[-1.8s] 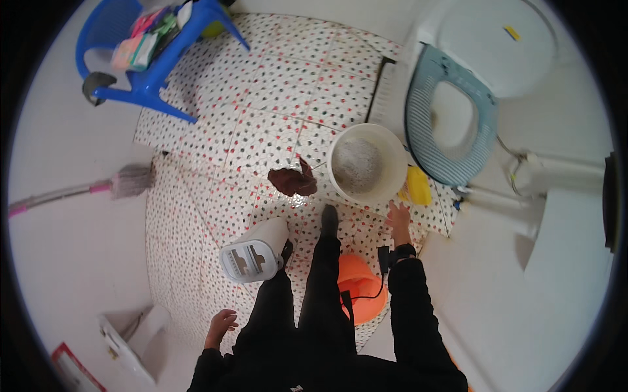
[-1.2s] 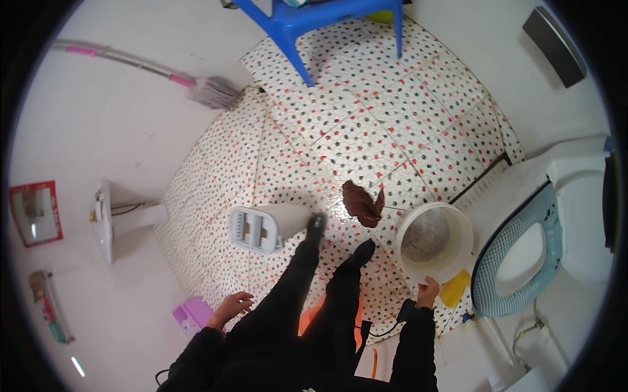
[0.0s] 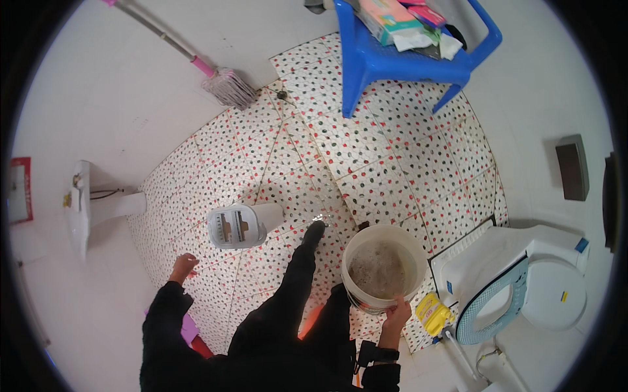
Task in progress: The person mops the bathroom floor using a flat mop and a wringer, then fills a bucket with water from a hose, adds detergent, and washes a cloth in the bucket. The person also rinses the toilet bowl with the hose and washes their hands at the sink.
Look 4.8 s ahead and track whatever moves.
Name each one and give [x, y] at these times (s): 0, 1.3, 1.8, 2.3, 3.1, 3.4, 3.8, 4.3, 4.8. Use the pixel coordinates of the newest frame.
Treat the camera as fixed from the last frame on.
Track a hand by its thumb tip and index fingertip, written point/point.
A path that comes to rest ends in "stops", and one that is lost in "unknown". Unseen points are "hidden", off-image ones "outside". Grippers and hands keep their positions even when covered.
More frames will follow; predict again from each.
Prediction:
white plastic bucket with green label: [383, 268] [346, 227] [266, 194] [243, 171] [214, 129] [196, 108] [143, 71] [186, 141] [295, 160]
left hand: [198, 261]/[195, 260] [288, 232]/[297, 226] [227, 225]/[238, 221] [205, 206]/[214, 205] [170, 170]/[173, 170] [135, 150]/[143, 151] [58, 138]/[63, 133] [128, 197]/[138, 188] unknown
right hand: [399, 296]/[399, 297] [406, 278]/[401, 253] [312, 190]/[307, 193] [282, 134]/[277, 140] [264, 93]/[258, 102] [256, 87]/[247, 97] [218, 81]/[209, 89] [250, 129]/[240, 141] [377, 225]/[383, 185]

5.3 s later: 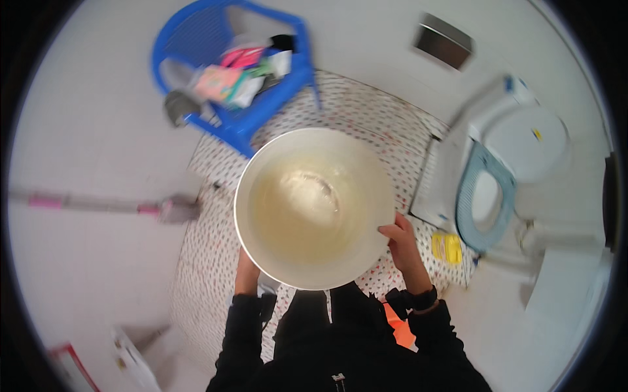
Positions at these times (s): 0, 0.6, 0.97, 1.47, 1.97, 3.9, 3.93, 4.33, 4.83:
white plastic bucket with green label: [314, 208] [388, 265] [392, 278] [416, 245] [416, 237] stops
orange hose: hidden [475, 387] [475, 387] [475, 387] [483, 382] [468, 368] [468, 367] [471, 361] [474, 329]
right hand: [384, 229]/[374, 210] [388, 298]/[395, 292] [400, 319]/[402, 318] [460, 379]/[457, 380] [463, 350]/[459, 349] unknown

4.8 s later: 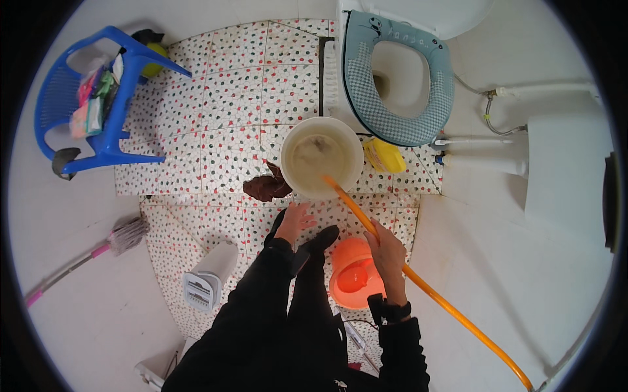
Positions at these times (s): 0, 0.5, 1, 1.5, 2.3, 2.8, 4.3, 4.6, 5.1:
white plastic bucket with green label: [322, 158] [325, 157] [337, 191] [260, 172] [351, 37] [385, 42] [400, 58] [395, 53] [399, 46]
orange hose: [422, 284] [402, 259] [406, 319] [392, 374] [561, 239] [545, 229] [550, 212] [551, 198] [549, 249]
left hand: [307, 202]/[304, 201] [301, 189]/[298, 178] [292, 218]/[296, 204] [220, 185]/[223, 163] [318, 7]/outside [420, 20]/outside [381, 23]/outside [368, 24]/[362, 2] [423, 28]/[404, 3]
right hand: [368, 234]/[375, 222] [366, 234]/[373, 222] [361, 258]/[369, 244] [341, 258]/[348, 241] [462, 120]/[466, 111] [468, 132]/[469, 127] [498, 139]/[491, 151] [496, 136]/[489, 151] [474, 140]/[468, 151]

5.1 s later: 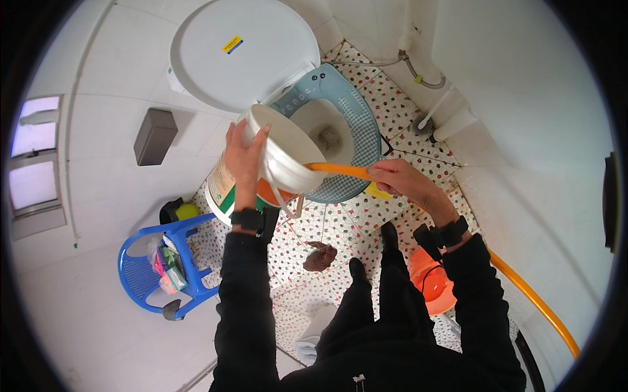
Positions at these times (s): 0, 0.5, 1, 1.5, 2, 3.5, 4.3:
white plastic bucket with green label: [269, 162] [269, 144] [281, 147] [274, 169] [267, 173] [268, 150] [256, 195]
orange hose: [493, 259] [494, 255] [485, 241] [427, 210] [498, 257] [495, 252] [483, 284]
left hand: [266, 129]/[244, 121] [316, 97]/[297, 91] [291, 113]/[267, 100] [241, 190]/[220, 171] [235, 198]/[215, 179] [315, 105]/[291, 91] [238, 222]/[217, 207]
right hand: [372, 172]/[376, 186] [394, 163]/[394, 176] [392, 163]/[387, 171] [379, 178]/[374, 191] [369, 203]/[367, 211] [406, 176]/[399, 173] [357, 234]/[351, 225]

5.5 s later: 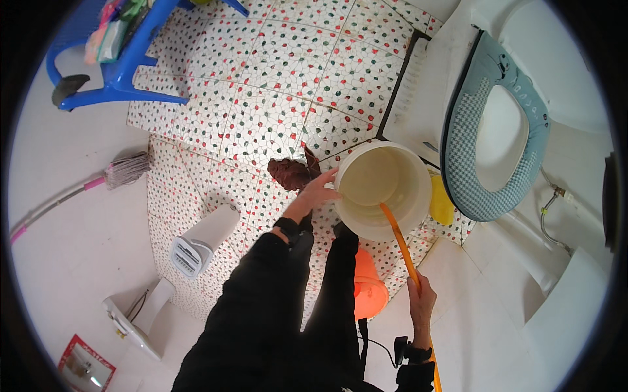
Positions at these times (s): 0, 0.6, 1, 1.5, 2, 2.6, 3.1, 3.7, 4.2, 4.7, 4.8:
orange hose: [416, 282] [412, 288] [415, 293] [421, 345] [419, 276] [410, 254] [411, 264] [411, 361] [411, 357] [417, 366] [417, 368]
dark brown cloth: [293, 172] [297, 178] [294, 197] [383, 195] [386, 173] stops
grey knitted cloth: [68, 90] [68, 90] [68, 90] [68, 90] [68, 90] [68, 90] [82, 83] [160, 143] [374, 173] stops
left hand: [335, 192]/[335, 169] [295, 182]/[287, 175] [279, 222]/[275, 209] [321, 291]/[330, 259] [248, 273]/[254, 267] [84, 135]/[88, 134] [85, 90]/[76, 89] [81, 174]/[85, 154] [327, 238]/[331, 193] [366, 301]/[370, 273] [370, 287]/[371, 270]
right hand: [411, 280]/[416, 273] [406, 291]/[413, 284] [407, 287]/[413, 280] [409, 291]/[416, 283] [416, 288]/[421, 278] [406, 287]/[414, 285] [402, 294]/[409, 295] [379, 290]/[390, 286] [383, 286]/[392, 282] [382, 282]/[386, 278] [385, 286]/[389, 283]

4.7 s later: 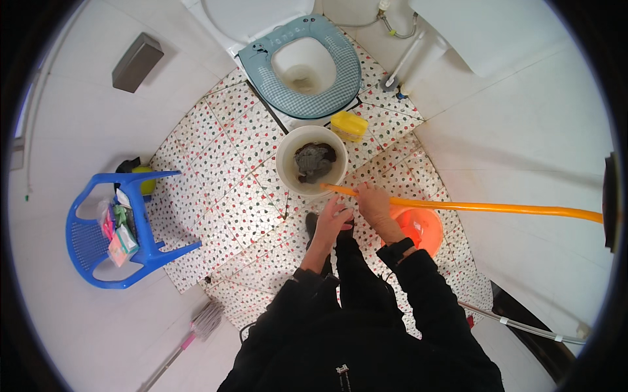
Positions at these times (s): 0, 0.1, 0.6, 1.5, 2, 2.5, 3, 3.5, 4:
orange hose: [465, 206] [463, 206] [452, 217] [457, 206] [434, 198] [400, 180] [447, 199] [447, 175] [443, 145]
left hand: [347, 210]/[339, 198] [342, 202]/[341, 196] [338, 189]/[343, 189] [342, 183]/[347, 183] [355, 184]/[358, 183] [364, 169]/[365, 168] [361, 180]/[365, 178] [343, 184]/[347, 185] [320, 199]/[324, 199]
right hand: [358, 195]/[358, 191] [358, 193]/[359, 189] [352, 206]/[353, 199] [397, 229]/[400, 218] [367, 132]/[364, 125] [366, 130]/[362, 117] [354, 204]/[355, 203] [356, 211]/[352, 213] [413, 139]/[410, 138]

